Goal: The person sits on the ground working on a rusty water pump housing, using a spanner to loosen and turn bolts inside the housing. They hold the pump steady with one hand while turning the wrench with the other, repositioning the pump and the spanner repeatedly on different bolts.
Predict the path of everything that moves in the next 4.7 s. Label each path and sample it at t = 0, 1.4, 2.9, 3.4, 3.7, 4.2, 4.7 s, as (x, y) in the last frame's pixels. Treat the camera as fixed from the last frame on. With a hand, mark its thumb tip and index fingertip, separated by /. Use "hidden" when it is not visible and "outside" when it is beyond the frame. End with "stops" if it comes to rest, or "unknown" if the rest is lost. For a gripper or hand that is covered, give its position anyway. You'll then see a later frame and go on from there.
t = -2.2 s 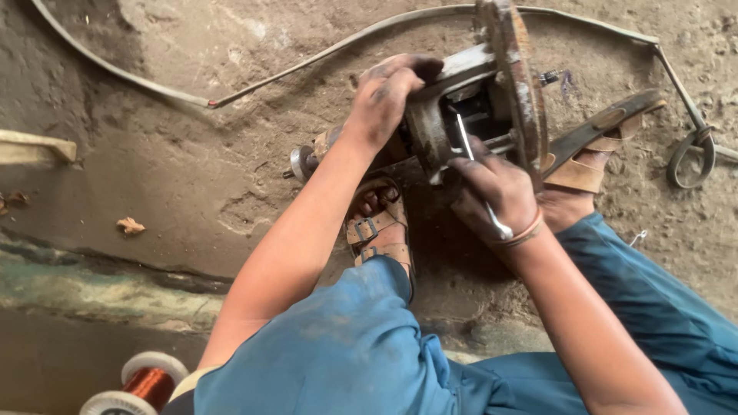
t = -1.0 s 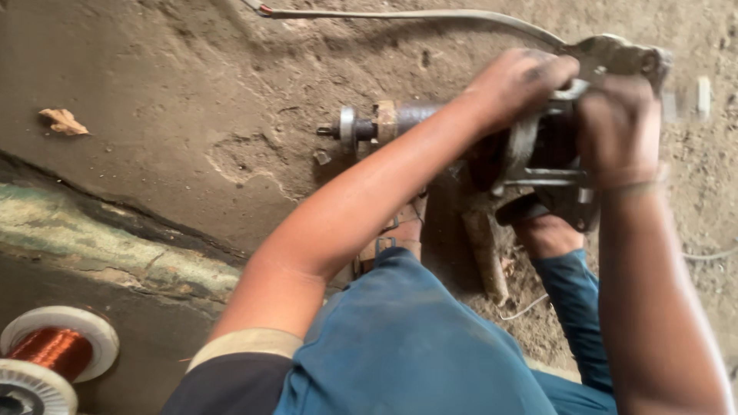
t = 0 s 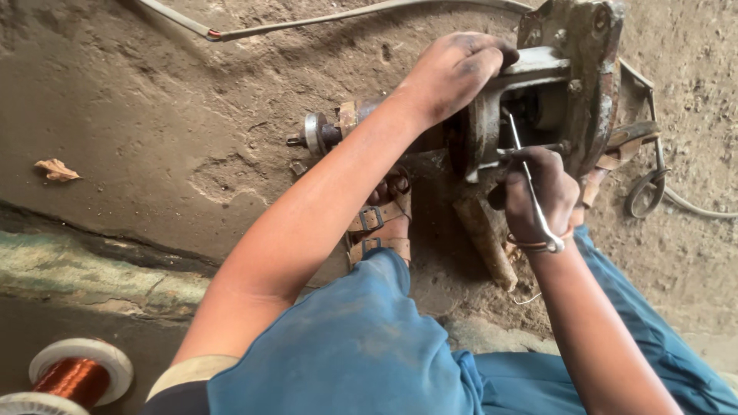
rusty water pump housing with rotor: (490, 121) (480, 128) (483, 123) (485, 113) (483, 103) (482, 123) (461, 109)
silver ring spanner: (532, 184) hidden (544, 163) (557, 126) (548, 149) outside (581, 139)
left hand: (493, 54)/(510, 54) (489, 51)/(497, 44) (469, 63)/(492, 49) (462, 87)/(485, 34) (461, 85)/(489, 32) (460, 85)/(481, 53) (438, 125)/(428, 89)
right hand: (520, 164)/(517, 152) (506, 32)/(504, 34) (519, 151)/(505, 143) (517, 117)/(516, 118) (510, 123)/(510, 130) (493, 36)/(507, 27) (572, 138)/(579, 93)

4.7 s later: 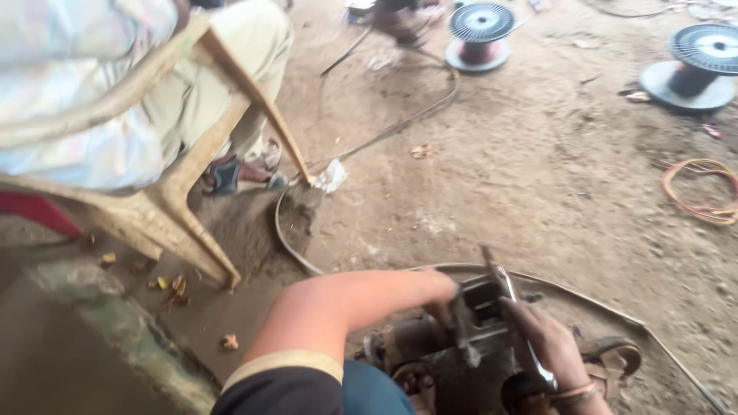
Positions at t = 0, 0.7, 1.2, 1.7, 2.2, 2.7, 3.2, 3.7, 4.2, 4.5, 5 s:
rusty water pump housing with rotor: (465, 323) (469, 308) (466, 314) (464, 317) (463, 324) (463, 318) (457, 319) (458, 320) (457, 323) (466, 315) (470, 317)
silver ring spanner: (521, 329) (516, 351) (519, 376) (525, 397) (523, 411) (525, 392) (471, 362) (471, 362) (510, 305) (536, 292) (499, 355)
left hand: (446, 330)/(443, 310) (425, 312)/(423, 287) (432, 313)/(429, 292) (434, 312)/(432, 293) (428, 322)/(439, 290) (453, 302)/(448, 290) (461, 281)/(461, 281) (468, 277)/(467, 288) (471, 273)/(472, 285) (468, 261)/(480, 268) (473, 258)/(478, 268)
right hand: (516, 328)/(505, 299) (508, 347)/(511, 315) (518, 363)/(513, 344) (521, 394)/(519, 365) (510, 390)/(515, 379) (510, 375)/(512, 365) (463, 354)/(469, 340) (472, 354)/(473, 336) (491, 301)/(489, 314) (501, 294)/(501, 289) (486, 335)/(490, 323)

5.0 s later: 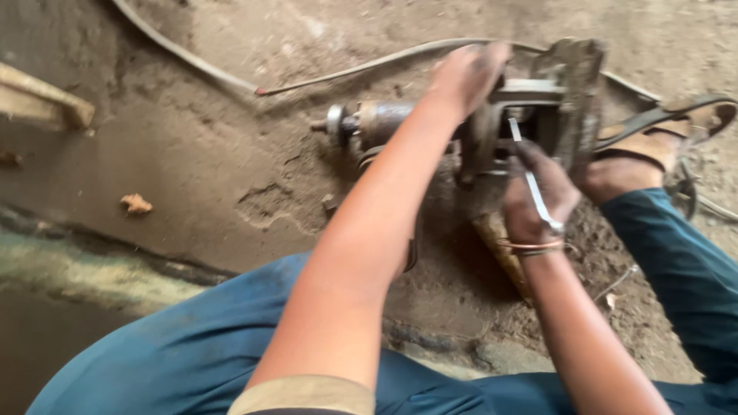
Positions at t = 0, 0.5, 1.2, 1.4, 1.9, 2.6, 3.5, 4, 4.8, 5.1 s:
rusty water pump housing with rotor: (484, 129) (502, 125) (500, 131) (501, 127) (500, 131) (493, 137) (476, 129) (457, 124) (449, 120) (451, 114)
silver ring spanner: (530, 179) (541, 186) (547, 179) (555, 168) (610, 122) (532, 182) (599, 114) (475, 192) (462, 189) (441, 188)
left hand: (513, 38)/(498, 51) (521, 32)/(515, 78) (512, 38)/(519, 66) (517, 28)/(521, 61) (519, 36)/(515, 60) (505, 48)/(503, 77) (491, 58)/(496, 71) (450, 58)/(465, 76) (439, 58)/(454, 76) (439, 59)/(459, 67)
right hand: (515, 155)/(522, 138) (523, 160)/(530, 148) (522, 150)/(524, 143) (529, 139)/(528, 133) (554, 115)/(551, 105) (515, 156)/(516, 148) (535, 107)/(532, 97) (469, 175)/(472, 158) (459, 179)/(471, 149) (455, 155)/(462, 142)

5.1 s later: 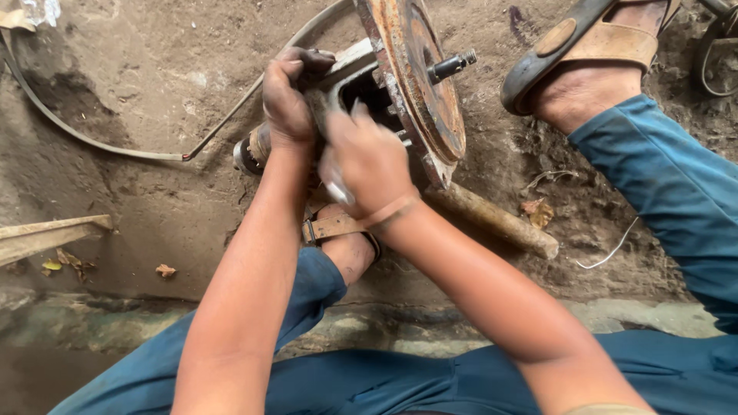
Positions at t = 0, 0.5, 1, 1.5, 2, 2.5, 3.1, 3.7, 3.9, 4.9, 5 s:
rusty water pump housing with rotor: (334, 98) (392, 59) (420, 80) (424, 78) (357, 98) (355, 107) (348, 110) (345, 89) (350, 95) (363, 106) (364, 107)
silver ring spanner: (337, 184) (322, 61) (317, 60) (313, 52) (384, 145) (405, 160) (396, 168) (360, 152) (368, 164) (405, 111) (408, 150)
left hand: (284, 56)/(314, 49) (311, 45)/(311, 41) (294, 41)/(328, 49) (295, 37)/(335, 34) (296, 42)/(338, 37) (295, 48)/(334, 40) (288, 49)/(326, 47) unknown
right hand: (338, 146)/(338, 130) (338, 77)/(336, 76) (338, 69)/(336, 68) (330, 66)/(333, 64) (371, 114)/(367, 107) (389, 135)/(382, 120) (386, 160)/(370, 143) (356, 144)/(347, 115) (365, 153)/(358, 126) (374, 95)/(365, 90) (380, 116)/(373, 107)

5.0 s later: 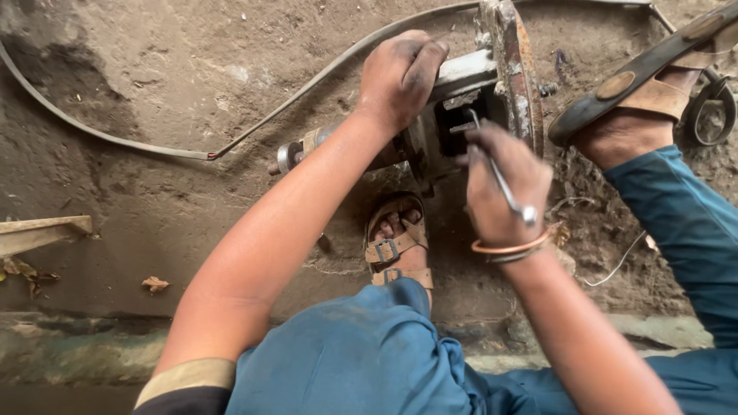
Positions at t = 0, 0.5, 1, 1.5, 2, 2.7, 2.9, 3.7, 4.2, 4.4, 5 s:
rusty water pump housing with rotor: (432, 124) (430, 127) (449, 119) (436, 132) (434, 128) (448, 118) (455, 124) (457, 120) (453, 120) (449, 118) (461, 130)
silver ring spanner: (498, 171) (478, 189) (477, 192) (483, 65) (524, 73) (504, 178) (503, 178) (523, 56) (511, 170) (511, 172) (521, 174)
left hand: (435, 41)/(427, 69) (433, 44)/(423, 71) (438, 56)/(433, 81) (422, 59)/(418, 84) (429, 49)/(428, 61) (461, 48)/(452, 66) (462, 55)/(457, 84) (467, 30)/(474, 58) (450, 33)/(459, 64) (447, 31)/(453, 67) (475, 35)/(467, 72)
right hand: (471, 135)/(465, 127) (455, 164)/(458, 153) (459, 167)/(459, 152) (445, 82)/(444, 78) (464, 83)/(465, 78) (490, 163)/(474, 157) (490, 165)/(479, 156) (483, 76)/(473, 82) (485, 152)/(479, 142) (491, 161)/(485, 149) (500, 155)/(487, 153)

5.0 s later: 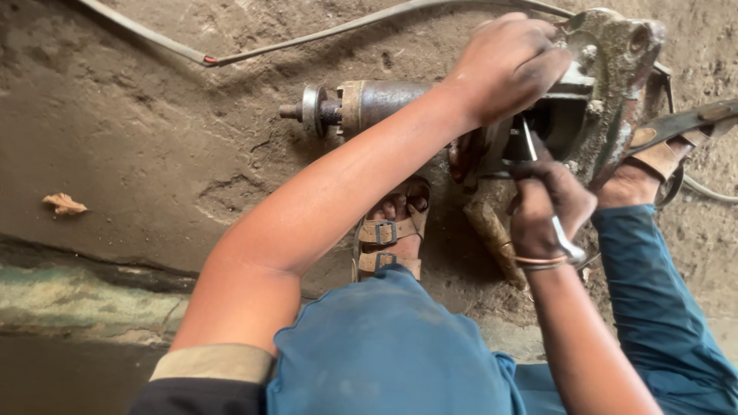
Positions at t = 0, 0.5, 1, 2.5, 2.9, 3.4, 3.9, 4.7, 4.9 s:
rusty water pump housing with rotor: (502, 136) (497, 128) (493, 131) (509, 130) (507, 134) (506, 130) (454, 133) (448, 123) (451, 155)
silver ring spanner: (547, 196) (640, 42) (607, 198) (540, 197) (561, 202) (635, 259) (556, 206) (550, 176) (551, 209)
left hand: (561, 48)/(530, 81) (544, 54)/(532, 61) (512, 80)/(503, 80) (497, 115)/(501, 96) (502, 118)/(503, 100) (503, 192)/(500, 119) (449, 225)/(428, 201) (446, 189)/(445, 182) (445, 219)/(452, 203)
right hand: (532, 173)/(521, 167) (560, 60)/(540, 53) (569, 164)/(564, 156) (527, 188)/(533, 186) (542, 186)/(531, 173) (581, 269)/(614, 244) (521, 207)/(556, 197) (513, 200)/(543, 166) (511, 228)/(539, 201)

